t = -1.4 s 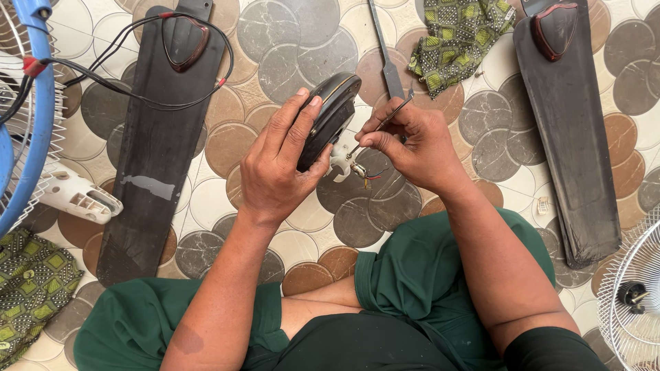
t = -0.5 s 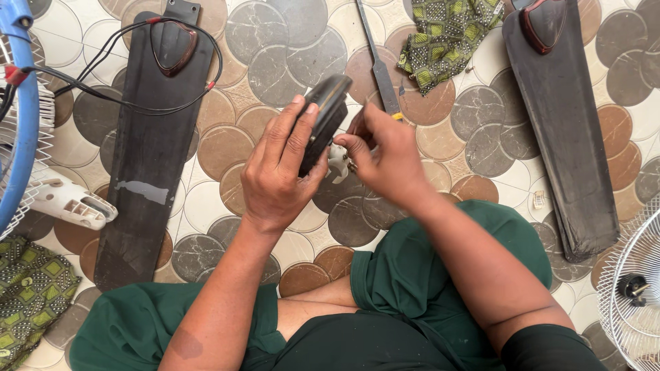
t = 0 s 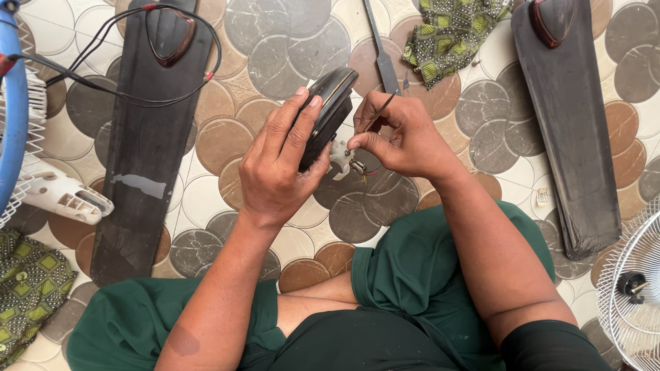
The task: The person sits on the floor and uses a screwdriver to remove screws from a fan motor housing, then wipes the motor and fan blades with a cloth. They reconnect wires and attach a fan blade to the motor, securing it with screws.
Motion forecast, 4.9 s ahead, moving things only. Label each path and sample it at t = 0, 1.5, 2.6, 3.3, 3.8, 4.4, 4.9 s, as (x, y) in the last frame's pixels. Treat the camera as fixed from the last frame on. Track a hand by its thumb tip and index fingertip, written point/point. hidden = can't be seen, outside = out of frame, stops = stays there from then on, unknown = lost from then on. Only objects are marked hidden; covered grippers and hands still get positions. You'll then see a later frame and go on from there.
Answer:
round black fan motor: (328, 117) (310, 117) (306, 117) (292, 127) (285, 122) stops
thin metal needle tool: (375, 117) (431, 112) stops
small green patterned cloth: (450, 35) (438, 30) (376, 144) (374, 151) (307, 164) (300, 188) (329, 202)
left hand: (324, 143)/(316, 97) (313, 142)/(287, 97) (311, 145)/(276, 95) (268, 120)/(231, 91) (290, 147)/(287, 104) (298, 136)/(290, 96) (299, 147)/(288, 99)
right hand: (346, 141)/(366, 131) (451, 52)/(450, 41) (382, 122)/(369, 128) (370, 111)/(365, 115) (302, 137)/(299, 102) (300, 141)/(305, 143) (318, 164)/(325, 158)

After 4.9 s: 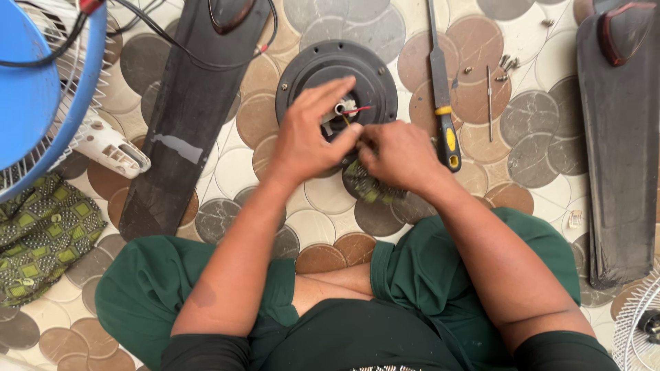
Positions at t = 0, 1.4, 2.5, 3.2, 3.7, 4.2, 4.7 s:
small green patterned cloth: (369, 183) (356, 172) (340, 173) (337, 121) (401, 56) (343, 137) (344, 142)
left hand: (347, 126)/(348, 75) (348, 122)/(346, 71) (344, 128)/(356, 79) (339, 131)/(327, 53) (338, 125)/(324, 50) (331, 112)/(334, 54) (334, 111)/(345, 65)
right hand: (360, 146)/(367, 141) (358, 154)/(364, 149) (356, 155)/(365, 150) (363, 118)/(343, 93) (404, 73)/(409, 58) (341, 143)/(351, 120) (339, 130)/(351, 125)

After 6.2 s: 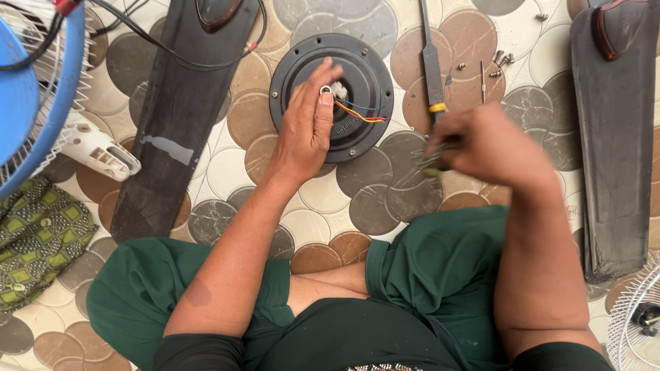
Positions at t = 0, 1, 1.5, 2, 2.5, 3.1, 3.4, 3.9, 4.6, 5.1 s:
small green patterned cloth: (433, 160) (460, 187) stops
left hand: (329, 95)/(339, 69) (357, 110)/(364, 90) (373, 122)/(378, 103) (376, 128)/(379, 112) (375, 129)/(380, 113) (373, 129)/(378, 113) (373, 127)/(376, 113) (370, 124)/(374, 106) (375, 130)/(375, 118) (381, 131)/(381, 122)
right hand: (443, 156)/(429, 146) (398, 105)/(404, 97) (397, 116)/(398, 99) (387, 118)/(394, 111) (400, 114)/(397, 106) (382, 129)/(394, 116) (380, 119)/(389, 114) (387, 119)/(394, 106) (384, 127)/(393, 116) (397, 107)/(408, 118)

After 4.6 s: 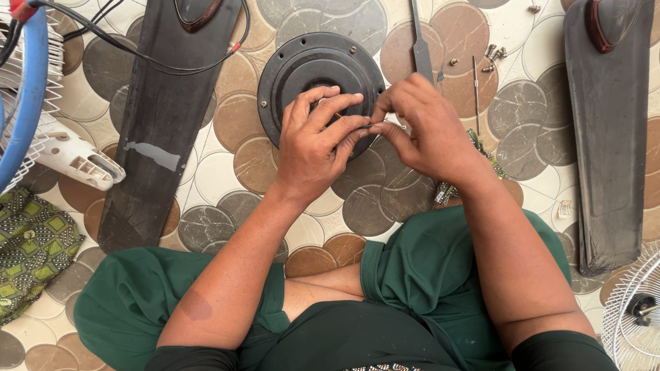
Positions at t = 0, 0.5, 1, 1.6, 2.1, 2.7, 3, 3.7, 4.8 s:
right hand: (374, 130)/(382, 119) (386, 110)/(398, 120) (377, 128)/(386, 121) (377, 122)/(384, 121) (372, 122)/(381, 125) (376, 132)/(383, 123) (372, 139)/(378, 125) (382, 127)/(386, 129) (373, 132)/(376, 135)

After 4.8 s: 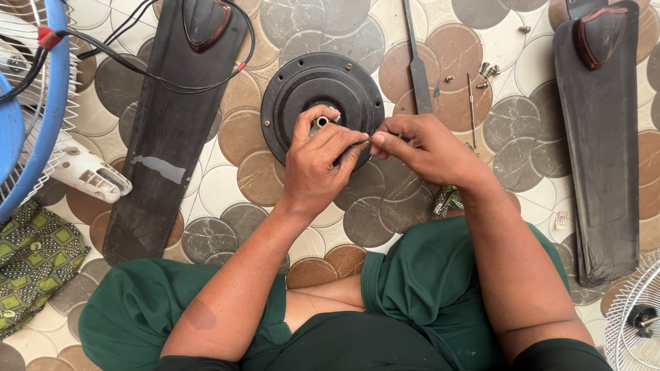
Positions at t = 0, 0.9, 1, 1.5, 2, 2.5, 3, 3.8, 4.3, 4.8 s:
left hand: (359, 148)/(362, 138) (337, 140)/(327, 106) (339, 138)/(332, 112) (322, 113)/(318, 108) (307, 106)/(308, 108) (312, 109)/(311, 111) (320, 110)/(315, 109) (330, 116)/(325, 115) (328, 114)/(324, 114) (339, 126)/(335, 113)
right hand: (373, 142)/(375, 145) (360, 119)/(357, 123) (355, 120)/(350, 122) (359, 118)/(355, 110) (351, 147)/(355, 134) (349, 141)/(346, 141) (354, 129)/(347, 137) (375, 149)/(369, 128) (348, 146)/(349, 141) (349, 120)/(359, 116)

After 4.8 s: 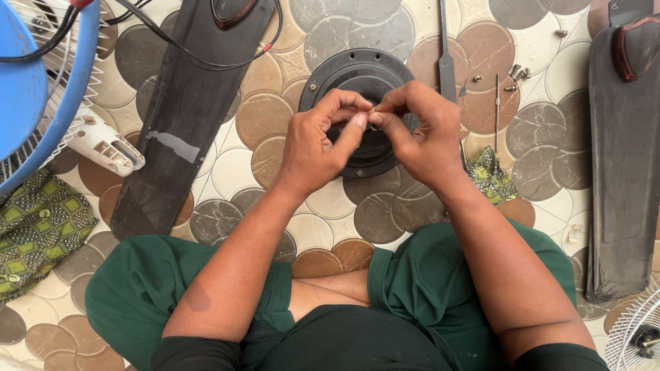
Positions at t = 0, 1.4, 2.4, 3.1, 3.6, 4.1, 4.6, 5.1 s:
round black fan motor: (359, 111) (361, 112) (362, 31) outside stops
small green patterned cloth: (490, 177) (466, 197) hidden hidden (338, 143) (368, 162) (438, 73) (513, 110)
dark fan blade with red trim: (626, 157) (626, 157) (628, 195) (502, 131) (482, 105) (486, 87) (500, 100) (497, 99)
left hand: (367, 118)/(364, 105) (378, 145)/(334, 107) (367, 90)/(342, 84) (319, 149)/(320, 123) (323, 124)/(335, 135) (306, 98)/(321, 108) (334, 119)/(334, 101) (345, 111)/(347, 97)
right hand: (375, 114)/(386, 110) (483, 169)/(488, 155) (597, 178)/outside (461, 185)/(444, 129) (355, 165)/(344, 140) (402, 178)/(379, 168) (396, 121)/(439, 74) (434, 132)/(496, 96)

